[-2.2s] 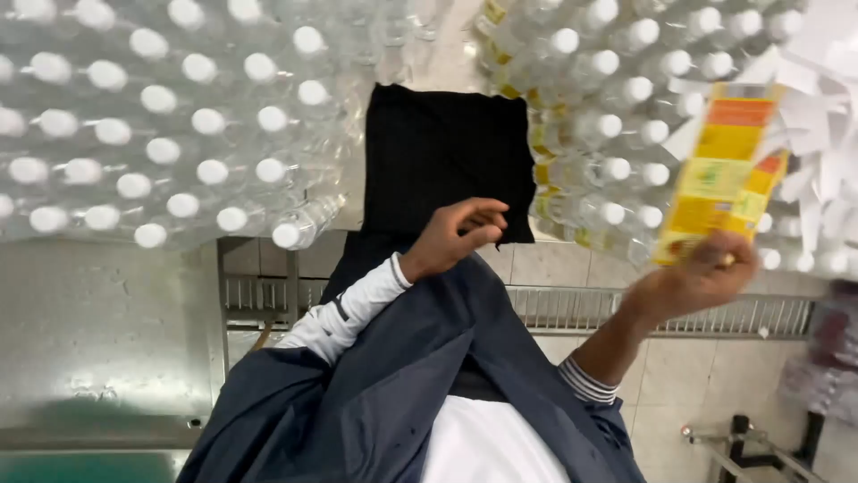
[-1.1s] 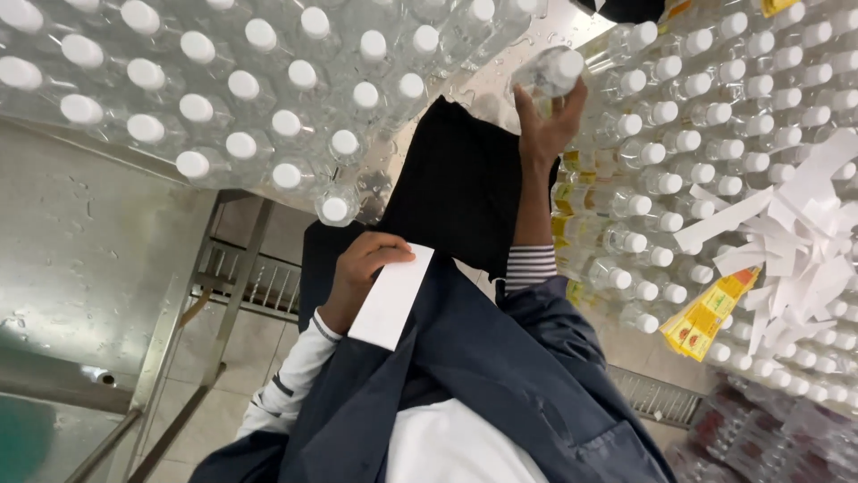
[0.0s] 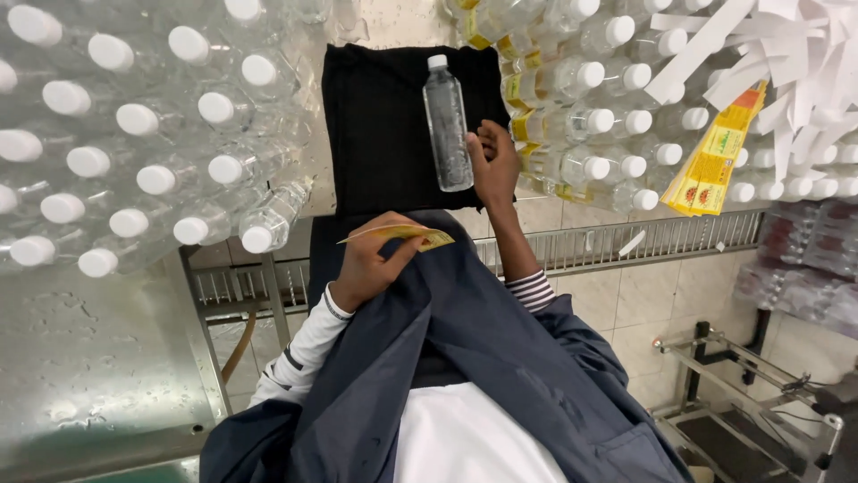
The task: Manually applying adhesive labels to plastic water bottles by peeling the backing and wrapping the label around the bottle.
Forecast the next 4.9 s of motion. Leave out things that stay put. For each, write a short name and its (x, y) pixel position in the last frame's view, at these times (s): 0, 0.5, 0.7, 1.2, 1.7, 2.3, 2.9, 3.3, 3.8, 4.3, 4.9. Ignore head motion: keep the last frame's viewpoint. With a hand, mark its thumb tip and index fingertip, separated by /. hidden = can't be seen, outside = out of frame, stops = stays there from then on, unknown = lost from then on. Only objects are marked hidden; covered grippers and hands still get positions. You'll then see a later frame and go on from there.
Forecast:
clear plastic water bottle: (448, 127) (424, 115) (426, 119) (432, 122) stops
yellow adhesive label: (399, 235) (366, 180) (363, 159) (363, 180) (384, 125) (365, 148) (423, 195) (417, 182) (453, 141) (505, 167) (737, 317)
left hand: (426, 236)/(426, 231) (387, 197)/(390, 196) (392, 189)/(389, 182) (412, 181)/(413, 168) (422, 192)/(419, 192) (414, 191)/(411, 190) (388, 234)/(391, 233) (417, 205)/(415, 209) (440, 199)/(438, 173) (448, 215)/(455, 202) (653, 13)/(657, 9)
right hand: (470, 136)/(484, 120) (408, 152)/(451, 116) (432, 149)/(443, 131) (433, 194)/(441, 167) (445, 180)/(449, 165) (427, 194)/(417, 184) (712, 107)/(693, 107) (795, 77)/outside (456, 187)/(448, 192) (459, 202)/(463, 202) (738, 406)/(714, 399)

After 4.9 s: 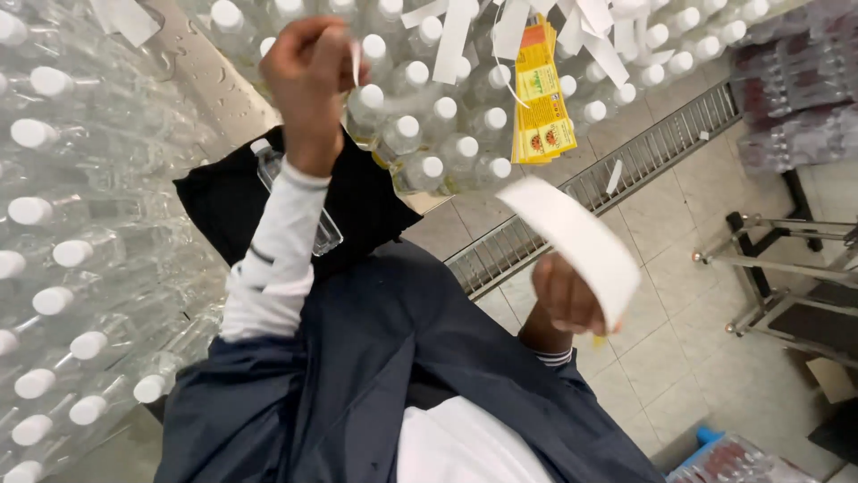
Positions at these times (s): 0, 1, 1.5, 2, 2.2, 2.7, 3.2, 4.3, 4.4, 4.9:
yellow adhesive label: (579, 244) (230, 238) (252, 259) (305, 235) (308, 232) (308, 230) (309, 231) (298, 238) (296, 240) (243, 249)
left hand: (341, 33)/(345, 27) (235, 238)/(257, 238) (241, 261)/(242, 246) (297, 243)/(294, 255) (299, 240)/(296, 249) (299, 240)/(298, 246) (301, 240)/(299, 246) (292, 245)/(295, 240) (288, 247)/(294, 243) (313, 254)/(250, 241)
right hand: (617, 330)/(593, 334) (393, 174)/(356, 178) (322, 244)/(330, 238) (344, 214)/(346, 211) (345, 212)/(346, 209) (343, 209)/(345, 208) (344, 210)/(346, 209) (265, 198)/(287, 155) (262, 197)/(287, 160) (235, 207)/(320, 154)

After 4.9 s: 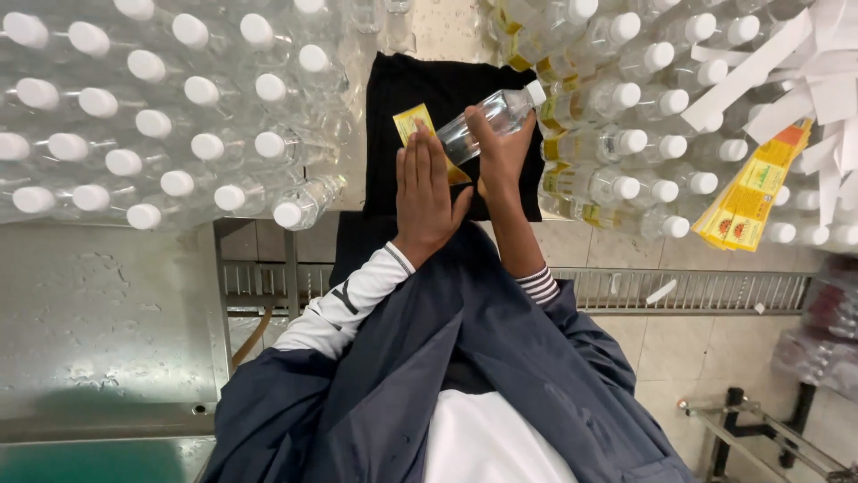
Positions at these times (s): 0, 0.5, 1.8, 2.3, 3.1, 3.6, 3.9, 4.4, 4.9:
clear plastic water bottle: (485, 125) (464, 152) (538, 206) (538, 176) (523, 101) (556, 68) (549, 75) stops
yellow adhesive label: (426, 140) (435, 196) (505, 241) (505, 168) hidden hidden (517, 86) stops
black cloth: (453, 137) (453, 137) (448, 124) (430, 130) (429, 122) (429, 122) (438, 129) (436, 134) (420, 124)
left hand: (473, 183)/(435, 136) (405, 121)/(437, 77) (533, 144)/(551, 127) (494, 180)/(496, 147) (510, 114)/(517, 65) (543, 89)/(529, 54) (460, 116)/(453, 84) (434, 154)/(404, 111) (405, 147)/(380, 104)
right hand: (455, 99)/(528, 100) (447, 155)/(491, 100) (520, 246)/(497, 211) (494, 172)/(521, 155) (507, 130)/(557, 106) (517, 111)/(551, 91) (471, 172)/(483, 147) (428, 154)/(444, 113) (413, 114)/(442, 71)

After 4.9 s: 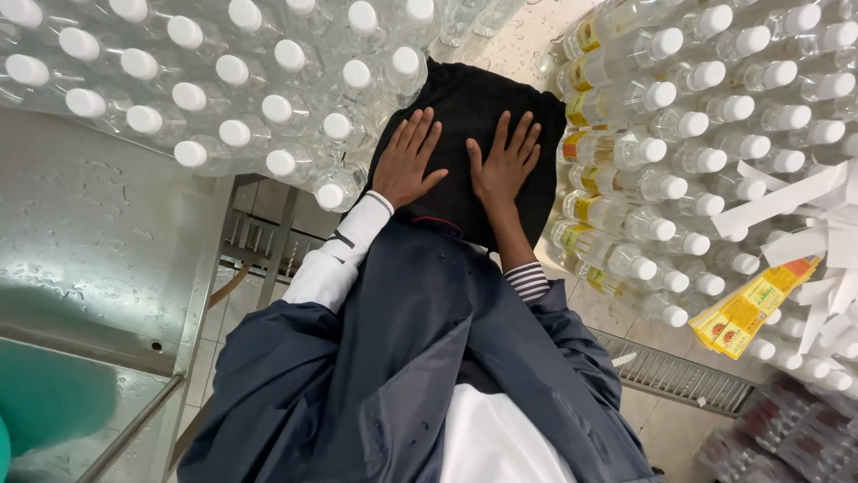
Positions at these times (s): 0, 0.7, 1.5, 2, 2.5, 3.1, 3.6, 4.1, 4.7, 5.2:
clear plastic water bottle: (342, 185) (342, 186) (428, 134) (511, 150) (493, 165) stops
yellow adhesive label: hidden hidden hidden hidden (755, 301) (798, 321) (568, 310) (500, 213) (427, 178) (382, 167)
stack of yellow labels: (753, 307) (753, 307) (753, 307) (753, 307) (753, 307) (753, 307) (753, 307) (759, 305) (491, 230) (429, 143)
left hand: (450, 168)/(442, 121) (367, 246)/(366, 242) (387, 273)/(386, 290) (414, 270)/(418, 290) (671, 358)/(725, 346) (731, 355)/(749, 354) (541, 312)/(552, 316) (446, 248)/(450, 242) (385, 230)/(386, 221) (351, 237)/(351, 227)
right hand: (467, 140)/(507, 112) (333, 209)/(339, 165) (355, 155)/(367, 132) (472, 176)/(533, 168) (550, 242)/(600, 241) (630, 391)/(650, 347) (599, 331)/(602, 306) (734, 290)/(800, 313) (475, 240)/(509, 215) (405, 153)/(437, 146)

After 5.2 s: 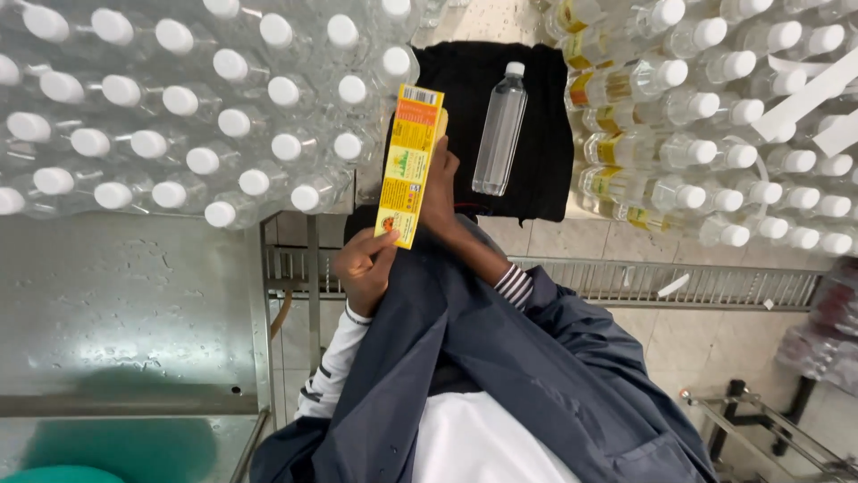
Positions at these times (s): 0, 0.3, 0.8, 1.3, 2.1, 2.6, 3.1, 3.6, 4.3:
yellow adhesive label: (409, 166) (443, 149) (438, 140) (412, 147) (469, 139) (449, 177) (493, 219) (505, 157) (568, 193)
stack of yellow labels: (440, 127) (421, 158) stops
left hand: (398, 242)/(396, 232) (422, 220)/(427, 208) (456, 179)/(463, 171) (475, 192)/(470, 190) (513, 194)/(515, 178) (502, 208)/(505, 187) (456, 235)/(449, 233) (486, 196)/(483, 197) (539, 222)/(544, 198)
right hand: (424, 145)/(450, 128) (474, 178)/(449, 168) (460, 188)/(464, 172) (467, 195)/(483, 162) (535, 189)/(526, 185) (523, 202)/(516, 200) (676, 168)/(660, 165) (830, 157)/outside (527, 211)/(522, 215)

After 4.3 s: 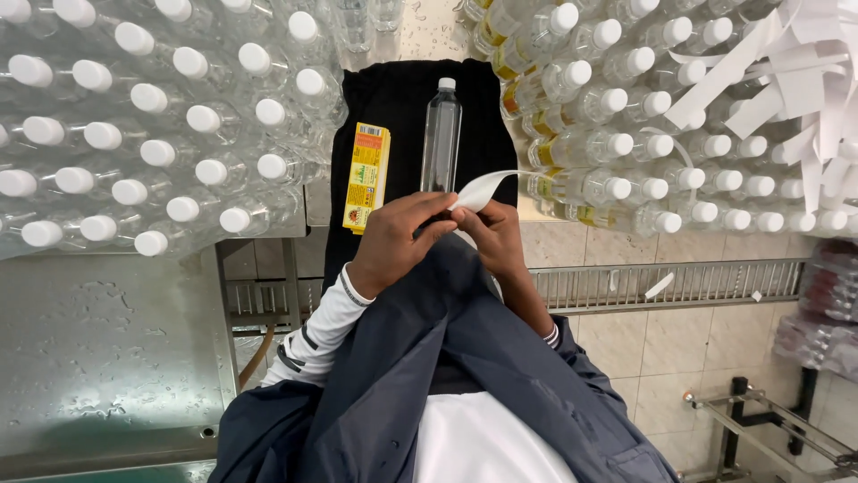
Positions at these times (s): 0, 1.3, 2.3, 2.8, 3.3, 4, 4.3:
yellow adhesive label: (485, 186) (688, 324) (557, 179) (427, 171) (438, 178) stops
left hand: (456, 216)/(459, 192) (752, 278)/(726, 271) (535, 193)/(542, 176) (440, 168)/(439, 156) (421, 180)/(414, 178) stops
right hand: (453, 208)/(451, 214) (662, 335)/(656, 331) (687, 228)/(634, 205) (469, 198)/(471, 192) (478, 183)/(480, 186) stops

